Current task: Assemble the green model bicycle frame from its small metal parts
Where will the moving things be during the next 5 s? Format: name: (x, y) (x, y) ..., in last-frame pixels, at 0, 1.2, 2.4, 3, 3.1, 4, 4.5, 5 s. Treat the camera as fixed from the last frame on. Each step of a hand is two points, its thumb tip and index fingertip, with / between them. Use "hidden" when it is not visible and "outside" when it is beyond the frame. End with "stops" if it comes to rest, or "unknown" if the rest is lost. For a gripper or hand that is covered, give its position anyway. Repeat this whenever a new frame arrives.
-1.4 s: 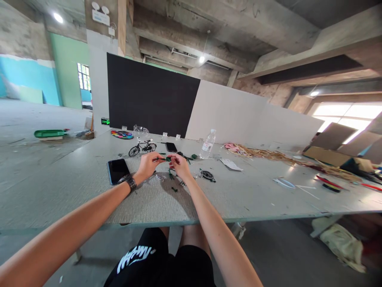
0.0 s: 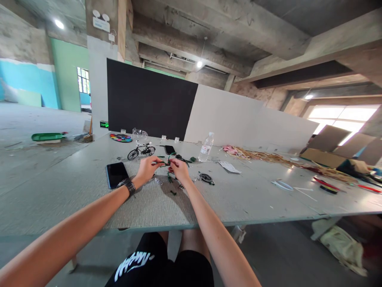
curved green mudguard: (170, 162) (165, 159) (165, 155) (165, 155) (165, 154) (165, 165) (166, 163) (165, 155)
left hand: (164, 162)/(162, 165) (163, 163)/(161, 158) (161, 156)/(167, 158) (157, 155)/(164, 156) (157, 155)/(164, 155) (162, 157)/(161, 162) (163, 157)/(163, 161) (156, 152)/(163, 159)
right hand: (169, 162)/(167, 161) (167, 162)/(167, 159) (167, 158)/(168, 155) (167, 159)/(169, 158) (167, 159)/(169, 157) (160, 164)/(161, 162) (164, 160)/(163, 159) (165, 159)/(166, 159)

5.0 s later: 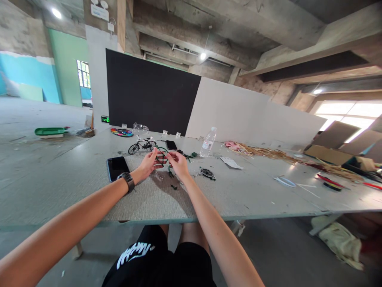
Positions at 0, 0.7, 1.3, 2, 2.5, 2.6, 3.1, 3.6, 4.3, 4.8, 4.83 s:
curved green mudguard: (166, 150) (168, 151) (170, 152) (168, 164) (168, 167) stops
right hand: (167, 154)/(167, 154) (171, 154)/(170, 154) (173, 156)/(171, 154) (163, 160)/(160, 156) (163, 162)/(162, 156) (163, 162)/(162, 156) (163, 160)/(163, 157) (163, 160)/(164, 158) (165, 159)/(164, 157) stops

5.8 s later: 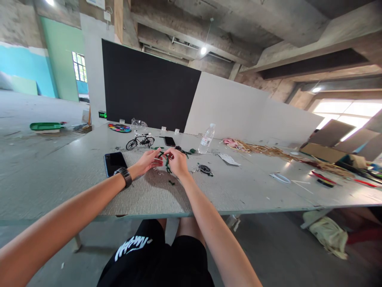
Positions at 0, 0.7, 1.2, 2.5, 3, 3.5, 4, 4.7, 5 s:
green model bicycle frame: (162, 155) (162, 155) (162, 154) (163, 156) (163, 155) (162, 154) (162, 154) (165, 150) (169, 151)
curved green mudguard: (167, 163) (167, 163) (168, 163) (168, 164) (169, 165) (169, 165) (169, 166) (171, 162) (176, 160)
left hand: (162, 148)/(161, 154) (162, 147)/(162, 151) (161, 146)/(162, 150) (163, 147)/(162, 152) (163, 147)/(162, 152) (164, 148)/(163, 150) (163, 148)/(163, 150) (166, 145)/(166, 145) (172, 148)/(170, 147)
right hand: (167, 156)/(163, 156) (165, 156)/(163, 152) (166, 155)/(162, 153) (166, 152)/(164, 151) (166, 155)/(162, 153) (170, 159)/(163, 154) (167, 157)/(163, 154) (169, 154)/(166, 152) (177, 155)/(173, 155)

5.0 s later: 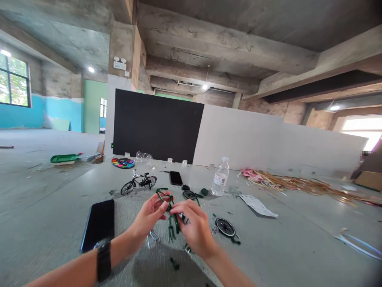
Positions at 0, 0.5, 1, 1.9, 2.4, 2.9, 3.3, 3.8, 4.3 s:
green model bicycle frame: (167, 205) (172, 207) (173, 205) (173, 208) (171, 208) (169, 208) (171, 207) (167, 204) (158, 188)
curved green mudguard: (177, 222) (181, 221) (184, 223) (185, 224) (185, 221) (184, 224) (189, 220) (192, 211) (173, 210)
left hand: (170, 202)/(170, 196) (172, 205)/(173, 197) (172, 205)/(176, 200) (172, 207)/(175, 202) (173, 205)/(175, 211) (172, 203)/(175, 208) (173, 203)/(175, 206) (164, 196)/(168, 200) (155, 181)/(159, 184)
right hand: (178, 211)/(171, 214) (181, 213)/(177, 215) (184, 216)/(177, 216) (183, 217)/(177, 216) (182, 218)/(176, 214) (183, 218)/(175, 217) (186, 217)/(183, 213) (193, 211)/(187, 206) (165, 230)/(161, 227)

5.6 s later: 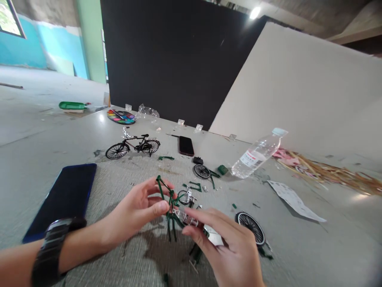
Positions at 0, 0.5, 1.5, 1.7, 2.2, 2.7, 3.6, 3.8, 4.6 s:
silver model luggage rack: (186, 218) (184, 224) (182, 225) (181, 225) (180, 227) (178, 228) (175, 230) (175, 232) (175, 235)
right hand: (186, 224)/(183, 211) (191, 223)/(185, 223) (187, 230)/(183, 228) (185, 233)/(180, 232) (186, 235)/(181, 235) (186, 240)/(179, 242) (187, 241)/(176, 242) (185, 241)/(177, 240) (183, 244)/(175, 243)

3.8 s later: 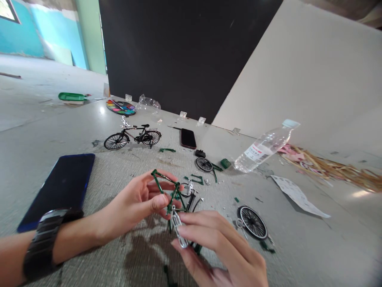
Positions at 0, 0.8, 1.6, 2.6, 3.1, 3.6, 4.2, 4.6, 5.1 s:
green model bicycle frame: (170, 194) (170, 193) (168, 183) (169, 183) (168, 184) (168, 183) (170, 187) stops
curved green mudguard: hidden hidden hidden hidden hidden (198, 185) (195, 206) (191, 208) (188, 204)
silver model luggage rack: (178, 228) (178, 231) (176, 215) (175, 215) (174, 214) (175, 215) (175, 223) (176, 223) (176, 227)
left hand: (174, 196)/(176, 182) (175, 200)/(179, 180) (167, 181)/(173, 169) (166, 179)/(172, 170) (168, 180)/(174, 170) (165, 180)/(172, 170) (169, 187)/(177, 172) (169, 185)/(177, 173) (171, 188)/(177, 177)
right hand: (187, 235)/(179, 235) (185, 238)/(177, 238) (189, 221)/(185, 206) (201, 199)/(200, 200) (194, 213)/(191, 214) (207, 196)/(199, 193) (212, 213)/(198, 208) (207, 216)/(194, 214) (201, 216)/(192, 217)

